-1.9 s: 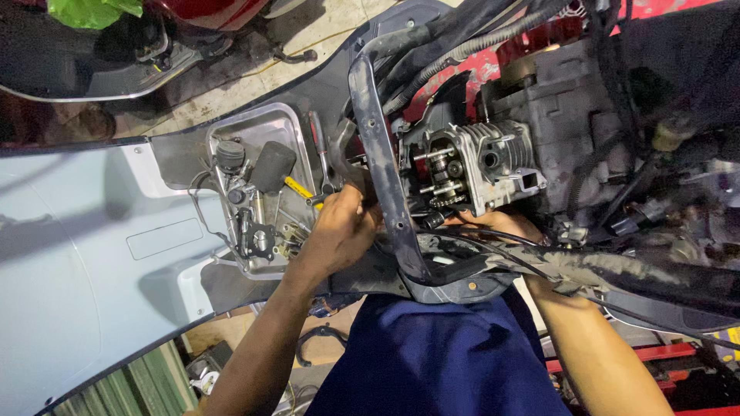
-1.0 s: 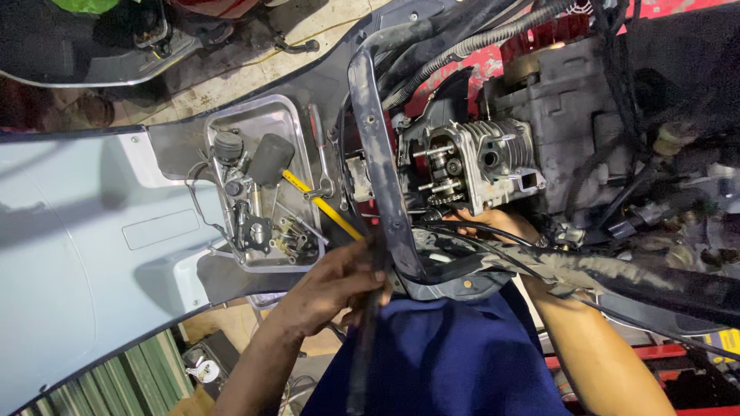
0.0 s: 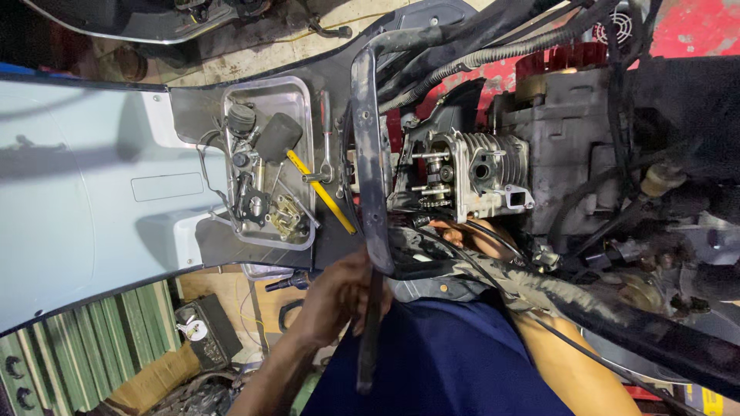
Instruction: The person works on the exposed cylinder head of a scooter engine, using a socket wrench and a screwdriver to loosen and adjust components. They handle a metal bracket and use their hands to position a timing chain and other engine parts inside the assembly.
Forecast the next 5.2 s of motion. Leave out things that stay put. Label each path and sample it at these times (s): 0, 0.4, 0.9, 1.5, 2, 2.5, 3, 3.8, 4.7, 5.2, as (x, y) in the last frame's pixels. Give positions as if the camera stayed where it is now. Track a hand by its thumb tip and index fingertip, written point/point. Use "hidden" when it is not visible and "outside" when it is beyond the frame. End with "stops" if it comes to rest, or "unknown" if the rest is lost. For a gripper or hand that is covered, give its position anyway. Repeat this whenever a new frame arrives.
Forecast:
long dark socket wrench: (373, 310) (370, 371) (259, 160) (455, 178) (458, 155) (460, 188) (449, 166) (445, 63) (440, 231) (458, 223)
left hand: (366, 272)/(383, 267) (335, 369)/(347, 356) (304, 170)/(339, 165) (443, 213)/(415, 199) (448, 191)/(424, 194) (453, 212)/(433, 207) (457, 182)/(438, 173) (444, 117)/(430, 81) (437, 293)/(474, 259) (458, 235)/(448, 212)
right hand: (460, 222)/(438, 225) (454, 223)/(435, 222) (451, 222)/(430, 222) (450, 242)/(429, 230) (448, 239)/(432, 231) (452, 222)/(434, 228) (455, 219)/(435, 223) (449, 219)/(429, 220) stops

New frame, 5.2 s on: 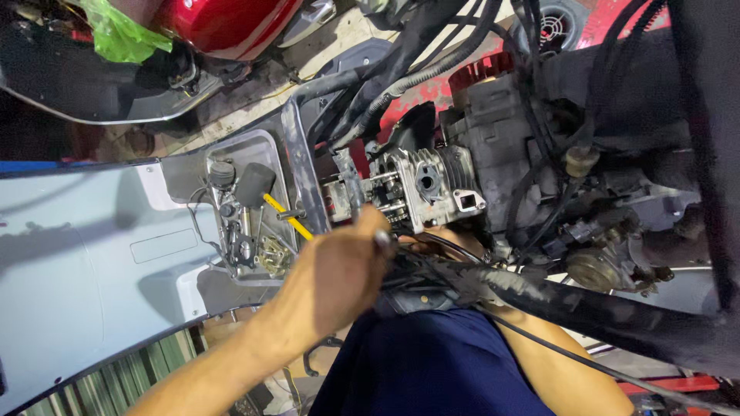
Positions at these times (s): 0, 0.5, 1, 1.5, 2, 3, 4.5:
long dark socket wrench: (384, 243) (347, 144) (357, 179) (366, 216) (376, 253) (395, 273) (369, 163)
left hand: (386, 253)/(372, 235) (359, 169)/(325, 130) (349, 141)/(322, 126) (364, 180)/(338, 173) (389, 309)/(400, 281) (341, 262)/(344, 253) (398, 224)/(385, 207)
right hand: (424, 236)/(407, 237) (424, 236)/(406, 238) (424, 238)/(408, 240) (422, 237)/(406, 243) (424, 241)/(408, 244) (364, 294)/(376, 277) (321, 168)/(335, 162)

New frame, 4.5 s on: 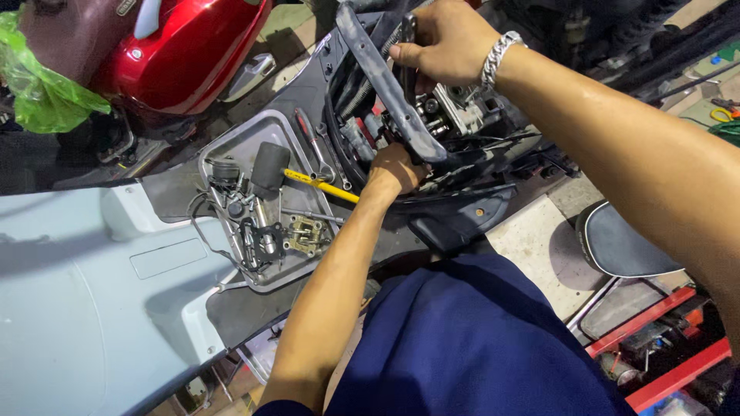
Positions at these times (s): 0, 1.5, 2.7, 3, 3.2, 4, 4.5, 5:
long dark socket wrench: (408, 83) (481, 133) (389, 76) (387, 77) (398, 83) (456, 130) (402, 102) (385, 98)
left hand: (429, 167)/(409, 163) (430, 169)/(425, 164) (435, 158)/(437, 160) (428, 158)/(433, 162) (427, 161)/(433, 172) (428, 171)/(425, 170) (418, 199)/(410, 185) (420, 172)/(419, 178)
right hand: (395, 47)/(399, 52) (495, 116)/(501, 112) (377, 50)/(371, 37) (370, 52)/(369, 45) (373, 35)/(373, 41) (469, 106)/(467, 102) (398, 30)/(408, 39) (363, 36)/(374, 42)

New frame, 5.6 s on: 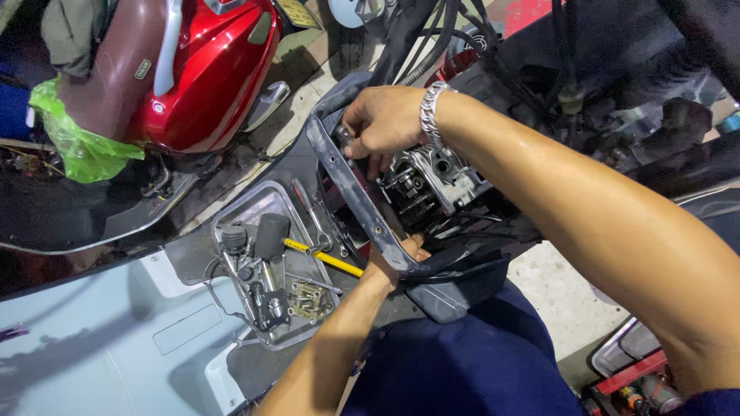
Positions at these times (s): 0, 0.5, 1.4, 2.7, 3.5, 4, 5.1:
long dark socket wrench: (376, 194) (418, 213) (416, 213) (367, 194) (371, 193) (426, 235) (380, 193)
left hand: (419, 234)/(411, 225) (421, 238)/(407, 233) (417, 241)/(411, 231) (412, 247)/(414, 242) (420, 237)/(412, 245) (425, 239)/(416, 238) (423, 241)/(418, 254)
right hand: (346, 152)/(348, 157) (416, 196)/(417, 186) (427, 199)/(428, 192) (348, 151)/(359, 145) (352, 161)/(355, 148) (424, 247)/(433, 237) (348, 136)/(357, 145)

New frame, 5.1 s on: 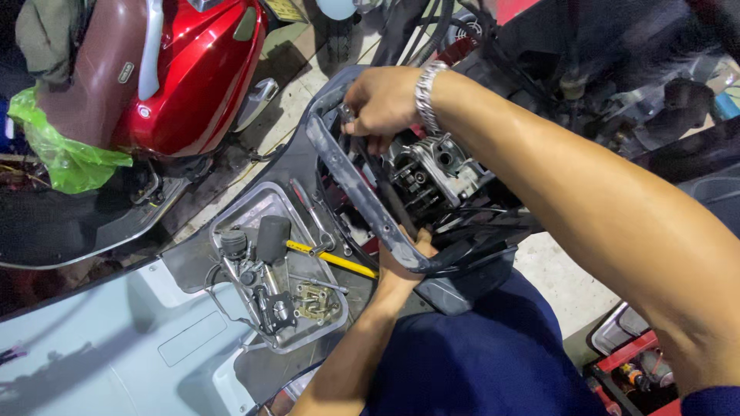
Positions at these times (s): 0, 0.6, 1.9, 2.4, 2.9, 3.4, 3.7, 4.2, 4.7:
long dark socket wrench: (382, 183) (365, 186) (388, 185) (376, 180) (378, 179) (415, 199) (387, 183) (372, 189) (383, 189)
left hand: (428, 228)/(424, 242) (414, 232)/(420, 230) (425, 224)/(424, 233) (425, 224)/(425, 228) (428, 223)/(422, 226) (432, 224)/(423, 222) (429, 218)/(427, 224) (422, 232)/(418, 237) (432, 224)/(423, 239)
right hand: (345, 126)/(355, 134) (333, 141)/(350, 143) (371, 147)/(383, 139) (346, 141)/(352, 136) (351, 139)/(357, 129) (403, 185)/(410, 168) (370, 145)/(378, 136) (344, 158)/(346, 150) (352, 155)/(358, 142)

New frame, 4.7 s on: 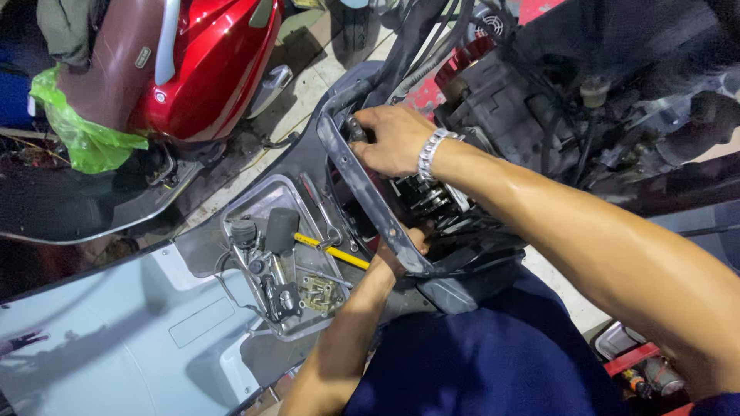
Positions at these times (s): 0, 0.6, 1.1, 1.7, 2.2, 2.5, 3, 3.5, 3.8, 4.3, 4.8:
long dark socket wrench: (383, 185) (415, 200) (448, 233) (422, 189) (430, 165) (437, 174) (397, 174) (402, 169) (479, 249) (389, 171) (380, 174)
left hand: (432, 222)/(422, 236) (433, 221)/(435, 198) (439, 231)/(428, 232) (430, 221)/(423, 220) (421, 236)/(415, 238) (432, 226)/(427, 231) (436, 217)/(433, 226) (445, 214)/(441, 222) (447, 220)/(440, 209) (439, 215)/(435, 226) (443, 217)/(437, 234)
right hand: (351, 151)/(358, 137) (402, 200)/(415, 185) (451, 254)/(444, 237) (419, 183)/(424, 166) (438, 137)/(435, 131) (439, 137)/(440, 135) (373, 133)/(386, 117) (372, 129)/(387, 109) (505, 289)/(494, 248) (362, 117)/(375, 111) (335, 114)/(347, 110)

